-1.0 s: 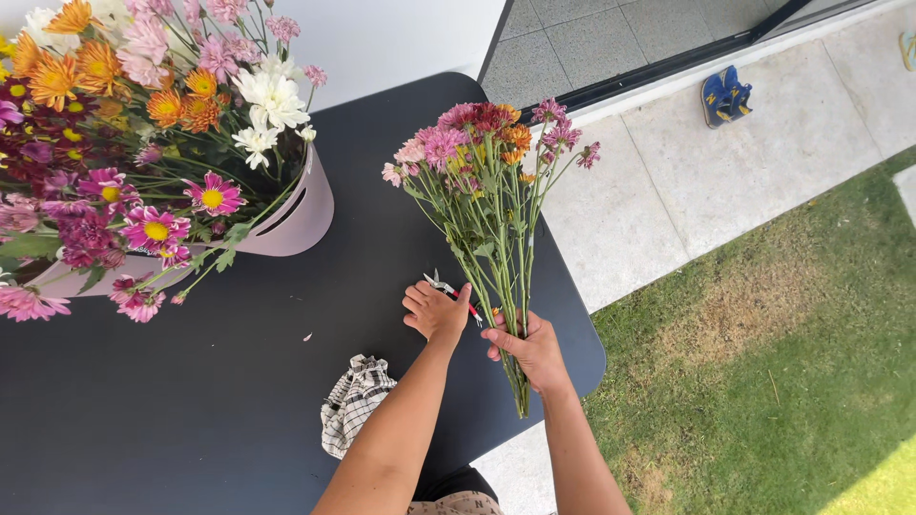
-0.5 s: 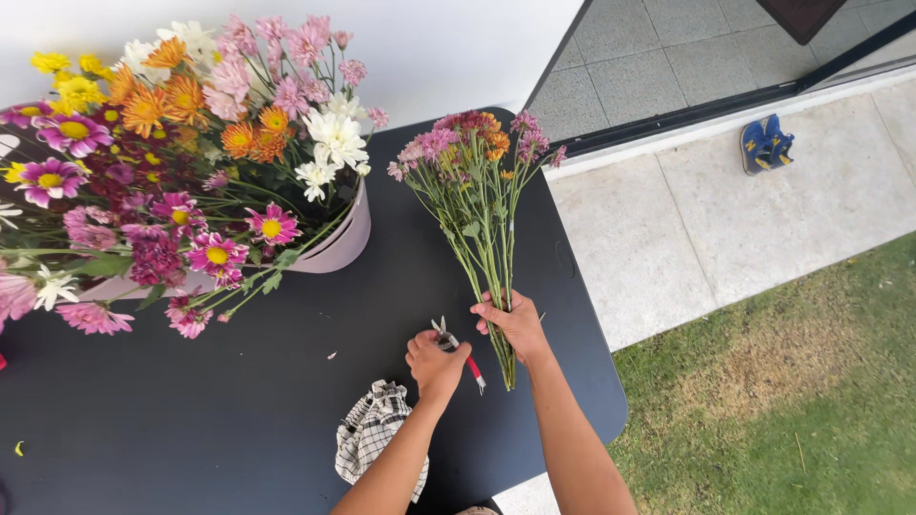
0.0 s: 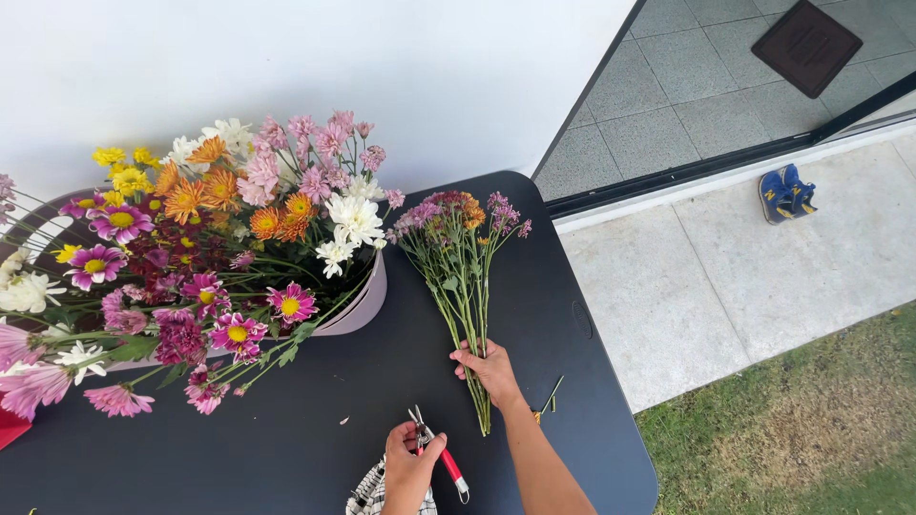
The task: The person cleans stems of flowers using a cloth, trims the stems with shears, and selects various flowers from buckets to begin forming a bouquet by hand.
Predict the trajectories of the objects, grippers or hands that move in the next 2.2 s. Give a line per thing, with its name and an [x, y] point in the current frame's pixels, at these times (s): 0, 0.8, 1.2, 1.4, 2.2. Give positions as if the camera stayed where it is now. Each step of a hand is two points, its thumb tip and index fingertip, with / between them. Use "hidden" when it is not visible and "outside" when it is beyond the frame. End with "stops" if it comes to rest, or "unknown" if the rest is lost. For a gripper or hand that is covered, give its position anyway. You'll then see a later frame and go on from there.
red-handled pruning shears: [437, 449] [421, 450] [361, 488] outside [101, 457]
left hand: [440, 432]/[418, 423] [422, 436]/[401, 427] [364, 480]/[343, 471] outside/[291, 507] outside
right hand: [453, 353]/[461, 348] [457, 367]/[487, 342] [407, 434]/[427, 397] outside [69, 495]/[131, 424]

